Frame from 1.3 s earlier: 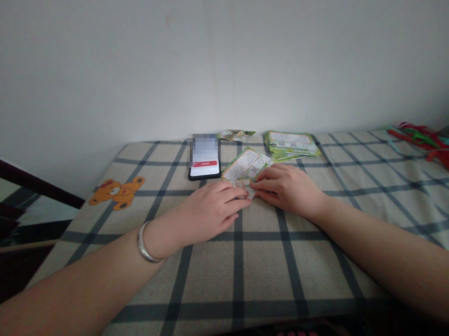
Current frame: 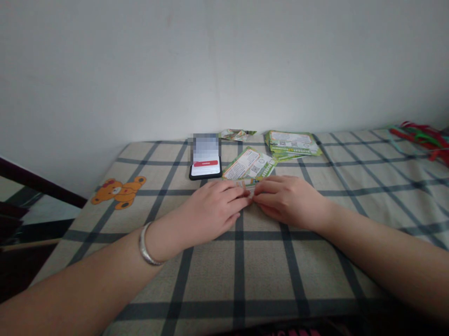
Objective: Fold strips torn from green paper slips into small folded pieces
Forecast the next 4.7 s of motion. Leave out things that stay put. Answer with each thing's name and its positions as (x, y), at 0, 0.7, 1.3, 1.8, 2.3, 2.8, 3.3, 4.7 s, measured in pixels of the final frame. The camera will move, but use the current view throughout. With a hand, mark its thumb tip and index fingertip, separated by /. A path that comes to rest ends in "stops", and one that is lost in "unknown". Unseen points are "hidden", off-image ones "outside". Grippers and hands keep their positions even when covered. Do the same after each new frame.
folded green and white printed paper piece: (250, 191) (249, 193) (250, 193) (250, 192) (250, 193) (249, 194) (244, 195) (243, 198)
left hand: (241, 213)/(249, 202) (240, 212)/(248, 206) (239, 213)/(251, 205) (239, 215)/(250, 207) (236, 214)/(251, 208) (239, 213)/(251, 209) (236, 199)/(241, 187) (235, 196)/(232, 187)
right hand: (260, 203)/(260, 206) (259, 200)/(262, 203) (265, 192)/(269, 198) (266, 188)/(269, 192) (265, 189)/(270, 192) (256, 188)/(258, 181) (252, 194)/(248, 179) (251, 197)/(245, 185)

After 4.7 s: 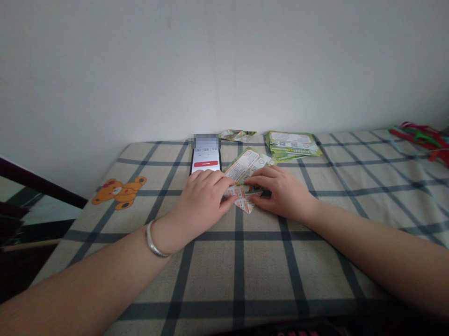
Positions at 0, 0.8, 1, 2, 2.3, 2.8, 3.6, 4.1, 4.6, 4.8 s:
left hand: (234, 196)/(232, 187) (231, 191)/(229, 192) (236, 195)/(233, 190) (238, 203)/(233, 196) (235, 199)/(230, 194) (236, 197)/(231, 194) (235, 197)/(233, 196) (232, 194)/(228, 196) (231, 197)/(227, 201) (231, 198)/(228, 201)
right hand: (250, 197)/(245, 185) (247, 199)/(244, 187) (247, 199)/(246, 187) (250, 194)/(248, 194) (253, 192)/(255, 194) (249, 196)/(250, 194) (249, 195)/(251, 197) (250, 194)/(253, 196) (255, 198)/(255, 200) (256, 198)/(256, 201)

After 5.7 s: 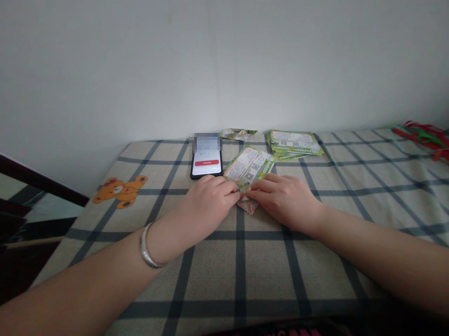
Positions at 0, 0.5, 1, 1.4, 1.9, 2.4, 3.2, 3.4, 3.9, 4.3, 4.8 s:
folded green and white printed paper piece: (246, 201) (245, 199) (247, 198) (247, 198) (248, 198) (247, 198) (246, 196) (245, 196) (247, 195) (247, 193) (244, 190)
left hand: (236, 200)/(237, 199) (231, 201)/(233, 199) (225, 201)/(227, 202) (220, 201)/(222, 204) (222, 201)/(222, 204) (231, 197)/(231, 189) (240, 204)/(230, 188) (239, 202)/(229, 189) (240, 202)/(235, 185) (237, 193)/(235, 171) (240, 195)/(239, 173)
right hand: (256, 197)/(250, 197) (261, 197)/(254, 195) (269, 195)/(264, 197) (273, 196)/(272, 199) (275, 195)/(276, 198) (261, 194)/(266, 187) (254, 201)/(252, 189) (254, 201)/(253, 193) (256, 198)/(261, 196) (258, 198)/(258, 195) (256, 195)/(254, 192)

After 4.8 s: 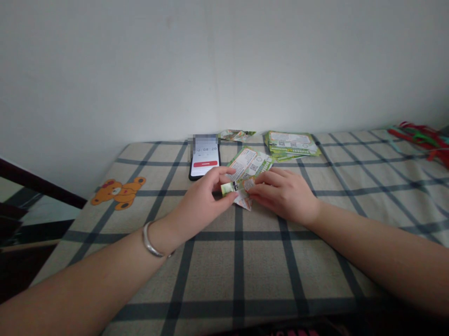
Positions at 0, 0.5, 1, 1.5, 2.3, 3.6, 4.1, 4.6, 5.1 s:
folded green and white printed paper piece: (241, 190) (238, 181) (238, 183) (245, 182) (244, 186) (243, 194) (244, 189) (245, 189) (242, 193)
left hand: (237, 194)/(236, 174) (237, 193)/(232, 164) (242, 199)/(236, 159) (235, 192)/(239, 168) (236, 190)/(236, 188) (239, 196)/(240, 198) (232, 189)/(232, 190) (231, 186)/(231, 185) (230, 187)/(228, 188)
right hand: (252, 195)/(252, 192) (248, 203)/(245, 188) (250, 194)/(248, 184) (260, 186)/(260, 187) (253, 190)/(251, 188) (251, 197)/(248, 197) (255, 189)/(255, 189) stops

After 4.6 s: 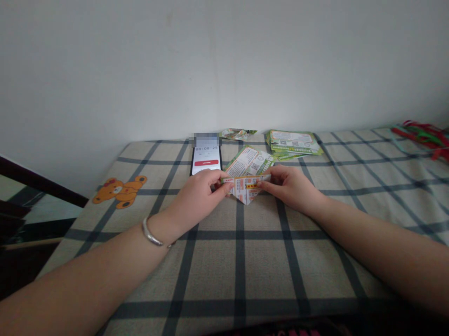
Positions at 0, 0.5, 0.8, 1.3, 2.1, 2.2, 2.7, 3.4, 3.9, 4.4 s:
folded green and white printed paper piece: (246, 188) (244, 191) (243, 191) (241, 193) (243, 199) (243, 200) (243, 201) (247, 186) (250, 193) (247, 189)
left hand: (233, 184)/(232, 183) (232, 185)/(230, 186) (231, 187)/(230, 187) (232, 188)/(235, 186) (234, 190)/(236, 190) (235, 192)/(236, 192) (233, 193)/(237, 194) (235, 194)/(240, 192) (237, 199)/(242, 197) (244, 203)/(242, 201)
right hand: (257, 185)/(259, 187) (255, 185)/(259, 188) (253, 186)/(258, 187) (249, 187)/(251, 187) (249, 190)/(255, 191) (249, 190)/(254, 191) (248, 194)/(251, 196) (261, 187)/(256, 179) (264, 192)/(248, 191) (254, 195)/(256, 196)

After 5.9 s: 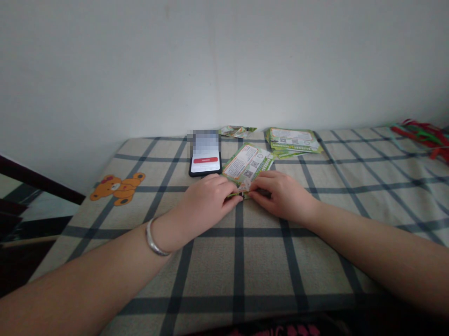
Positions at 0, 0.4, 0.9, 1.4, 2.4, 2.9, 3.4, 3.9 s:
left hand: (240, 199)/(232, 199) (239, 197)/(232, 198) (238, 197)/(232, 196) (238, 195)/(232, 194) (240, 200)/(241, 199) (240, 202)/(250, 197) (240, 203)/(248, 198) (237, 202)/(242, 200)
right hand: (251, 193)/(254, 197) (251, 193)/(253, 195) (250, 193)/(251, 194) (251, 192)/(251, 195) (257, 191)/(256, 191) (260, 188)/(258, 190) (264, 197)/(254, 200) (268, 198)/(258, 201)

